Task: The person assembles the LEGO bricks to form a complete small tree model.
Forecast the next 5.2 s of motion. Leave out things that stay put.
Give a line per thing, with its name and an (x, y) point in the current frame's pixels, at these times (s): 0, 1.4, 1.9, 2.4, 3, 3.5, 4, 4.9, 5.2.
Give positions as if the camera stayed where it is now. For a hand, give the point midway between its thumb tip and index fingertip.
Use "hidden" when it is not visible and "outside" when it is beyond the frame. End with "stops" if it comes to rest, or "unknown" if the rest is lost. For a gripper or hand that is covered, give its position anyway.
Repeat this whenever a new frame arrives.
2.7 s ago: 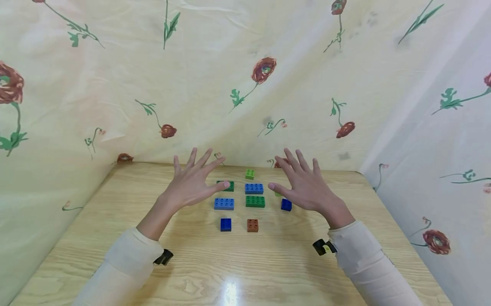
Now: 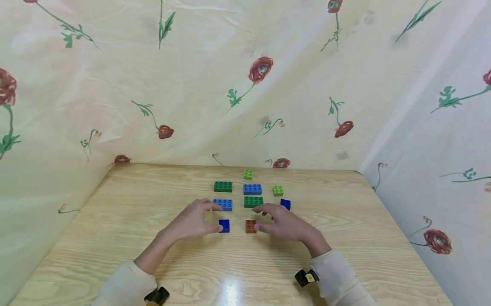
dark blue square brick: (225, 226) (225, 225) (230, 224) (234, 224) (237, 227) stops
brown square brick: (251, 226) (251, 225) (248, 220) (244, 218) (238, 220) stops
left hand: (230, 219) (229, 226) (235, 226) (240, 224) stops
right hand: (262, 218) (260, 226) (258, 220) (253, 219) (249, 221) stops

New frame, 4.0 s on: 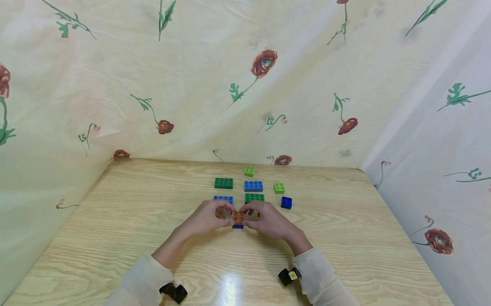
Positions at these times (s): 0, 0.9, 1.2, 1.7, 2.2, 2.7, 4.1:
right hand: (249, 219) (248, 219) (249, 219) (249, 219) (248, 219) (255, 213) (300, 197)

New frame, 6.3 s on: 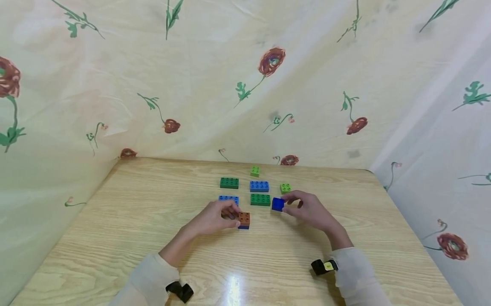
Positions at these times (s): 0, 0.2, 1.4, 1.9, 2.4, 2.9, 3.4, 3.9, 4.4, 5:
dark blue square brick: (278, 204) (274, 205) (248, 214) (245, 214) stops
right hand: (290, 205) (286, 206) (260, 214) (257, 215) stops

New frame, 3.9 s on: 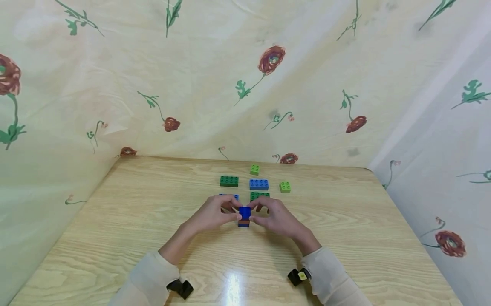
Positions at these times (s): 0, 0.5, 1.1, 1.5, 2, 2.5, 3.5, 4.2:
left hand: (249, 213) (249, 214) (249, 214) (247, 205) (242, 195) stops

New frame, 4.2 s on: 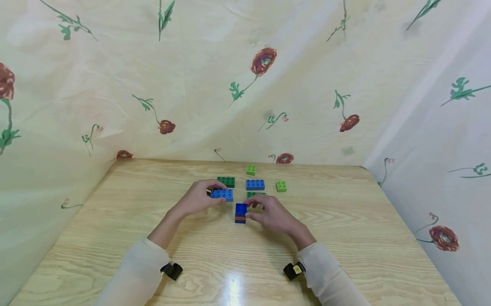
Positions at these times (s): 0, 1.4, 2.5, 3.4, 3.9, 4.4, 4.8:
light blue long brick: (222, 196) (228, 204) stops
left hand: (235, 195) (241, 205) stops

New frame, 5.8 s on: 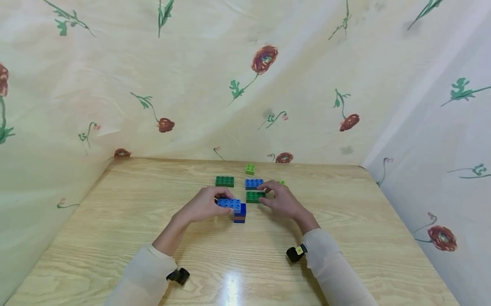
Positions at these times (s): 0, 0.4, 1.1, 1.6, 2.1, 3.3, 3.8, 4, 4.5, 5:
right hand: (266, 195) (264, 196) (263, 197) (266, 196) (264, 198) (253, 205) stops

